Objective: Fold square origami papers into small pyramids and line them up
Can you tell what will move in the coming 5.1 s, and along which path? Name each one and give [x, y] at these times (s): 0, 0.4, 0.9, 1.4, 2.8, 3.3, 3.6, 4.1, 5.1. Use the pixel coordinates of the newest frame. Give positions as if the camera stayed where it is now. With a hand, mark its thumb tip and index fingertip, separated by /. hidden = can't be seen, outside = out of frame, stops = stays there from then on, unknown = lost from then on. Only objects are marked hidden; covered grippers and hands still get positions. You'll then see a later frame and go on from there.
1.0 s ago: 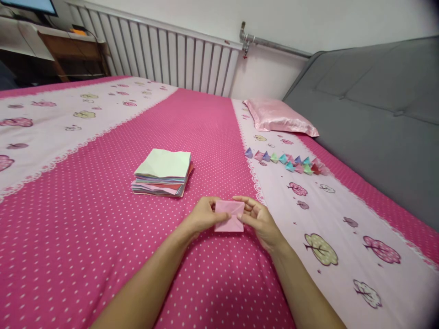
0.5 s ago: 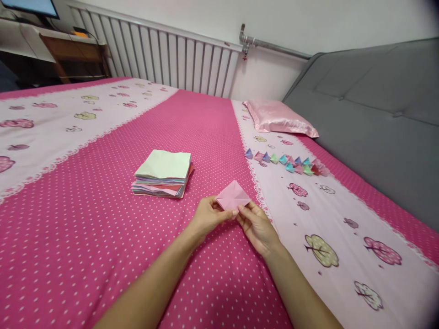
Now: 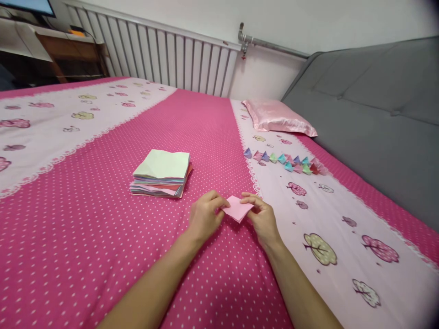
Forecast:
pink origami paper: [237, 209] [232, 216] [232, 216] [231, 216] [231, 216] [231, 216] [237, 232] outside outside
left hand: [221, 208]/[229, 207] [215, 217]/[225, 217] [221, 220]/[224, 219] [221, 212]/[218, 216] [217, 214]/[223, 214] [214, 216]/[226, 212] [216, 247]/[216, 221] outside outside
right hand: [242, 208]/[241, 202] [250, 216]/[238, 212] [244, 223]/[240, 213] [240, 213]/[241, 215] [246, 216]/[236, 212] [243, 215]/[232, 208] [242, 236]/[237, 226] outside outside

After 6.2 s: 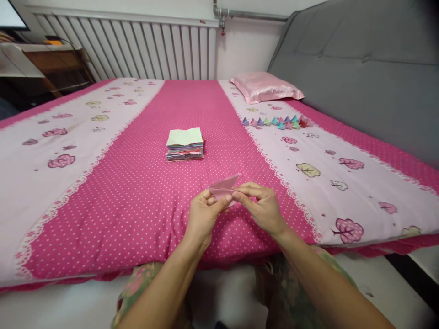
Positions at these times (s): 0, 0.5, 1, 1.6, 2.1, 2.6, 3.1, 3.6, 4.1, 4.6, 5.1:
pink origami paper: [224, 188] [228, 187] [220, 182] [232, 187] [236, 194] [238, 204] [242, 204] [237, 198] [244, 189] [231, 194] [226, 207]
left hand: [234, 195]/[229, 187] [237, 198]/[231, 204] [232, 194]/[228, 198] [241, 202]/[238, 206] [231, 197]/[228, 196] [227, 197]/[230, 192] [226, 197]/[231, 201] [236, 199]/[230, 187] [231, 196]/[229, 191] [233, 197]/[232, 201] [231, 195]/[229, 202]
right hand: [235, 194]/[229, 191] [236, 192]/[234, 188] [242, 187]/[238, 184] [237, 192]/[236, 192] [238, 196]/[239, 198] [242, 198]/[234, 197] [236, 200]/[241, 199] [235, 201]/[242, 194] [236, 198]/[238, 185] [232, 202]/[233, 191] [231, 205]/[232, 194]

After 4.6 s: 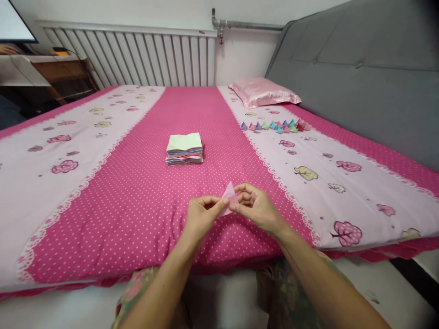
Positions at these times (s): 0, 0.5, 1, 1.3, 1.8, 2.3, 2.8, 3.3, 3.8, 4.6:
pink origami paper: [229, 197] [224, 211] [223, 217] [222, 216] [227, 203] [234, 212] [236, 215] [231, 207] [234, 212] [227, 200]
left hand: [231, 200]/[230, 204] [229, 199]/[227, 206] [220, 193]/[220, 204] [217, 190]/[220, 203] [230, 201]/[227, 210] [238, 211]/[233, 221] [239, 213]/[235, 223] [233, 204]/[229, 215] [237, 209]/[232, 220] [228, 200]/[227, 210]
right hand: [229, 206]/[231, 194] [229, 209]/[230, 198] [227, 215]/[229, 203] [227, 215]/[229, 203] [231, 202]/[232, 194] [230, 206]/[232, 210] [232, 196]/[232, 201] [231, 201]/[232, 204] [230, 205]/[233, 207] [230, 203]/[229, 201]

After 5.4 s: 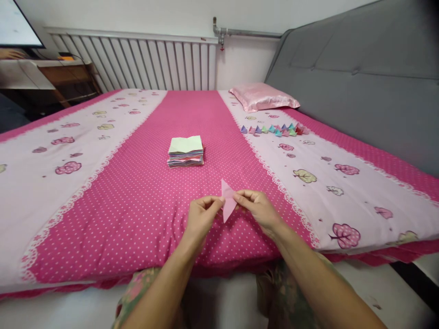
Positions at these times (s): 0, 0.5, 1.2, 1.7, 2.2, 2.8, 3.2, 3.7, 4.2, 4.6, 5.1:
pink origami paper: [228, 200] [230, 203] [228, 203] [226, 208] [226, 211] [228, 206] [227, 214] [225, 210] [229, 206] [227, 206] [225, 209]
left hand: [226, 198]/[228, 208] [228, 197]/[227, 203] [224, 197]/[227, 201] [221, 198]/[223, 200] [219, 198]/[220, 201] [237, 209]/[235, 202] [230, 211]/[232, 219] [222, 213]/[231, 199] [228, 212]/[232, 191] [231, 206]/[228, 190] [219, 211]/[219, 200]
right hand: [233, 196]/[231, 200] [232, 196]/[231, 204] [232, 197]/[231, 205] [229, 200]/[229, 209] [228, 203]/[226, 209] [232, 197]/[227, 200] [229, 201]/[223, 198] [226, 210]/[222, 197] [236, 203]/[227, 196] [228, 207]/[227, 196] [228, 209]/[225, 203]

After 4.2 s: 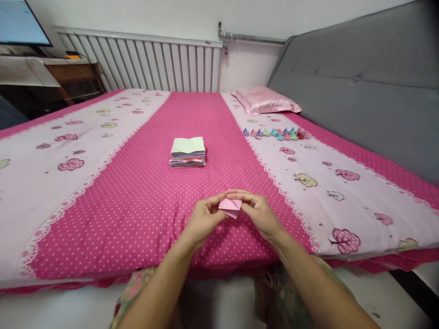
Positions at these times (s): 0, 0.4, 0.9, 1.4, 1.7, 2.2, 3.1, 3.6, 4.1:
left hand: [230, 213]/[234, 193] [233, 207]/[230, 191] [221, 212]/[220, 201] [223, 214]/[227, 208] [228, 214]/[228, 208] [230, 217]/[228, 208] [230, 219]/[227, 206] [220, 209]/[225, 206] [215, 219]/[221, 219]
right hand: [237, 204]/[229, 197] [230, 208]/[229, 197] [230, 210]/[227, 204] [232, 213]/[227, 204] [234, 212]/[227, 206] [238, 213]/[235, 214] [234, 214]/[227, 209] [232, 214]/[223, 213] [233, 214]/[223, 214]

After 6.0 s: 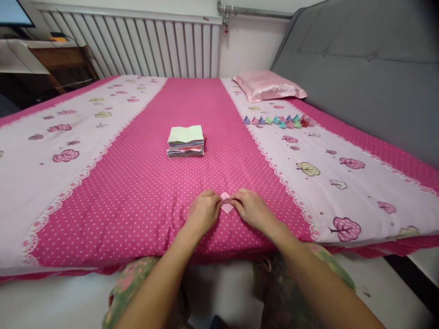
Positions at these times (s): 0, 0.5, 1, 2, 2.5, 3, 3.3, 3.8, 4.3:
pink origami paper: [226, 202] [227, 203] [226, 203] [226, 204] [226, 203] [227, 204] [227, 204] [227, 202] [225, 193]
left hand: [221, 201]/[221, 206] [219, 197]/[220, 205] [222, 196]/[218, 202] [219, 198]/[221, 200] [221, 201]/[222, 199] [216, 203]/[222, 198] [214, 203]/[222, 198] [212, 204]/[225, 197] [224, 195]/[222, 200]
right hand: [232, 200]/[229, 203] [231, 198]/[231, 203] [229, 198]/[231, 200] [229, 197]/[227, 198] stops

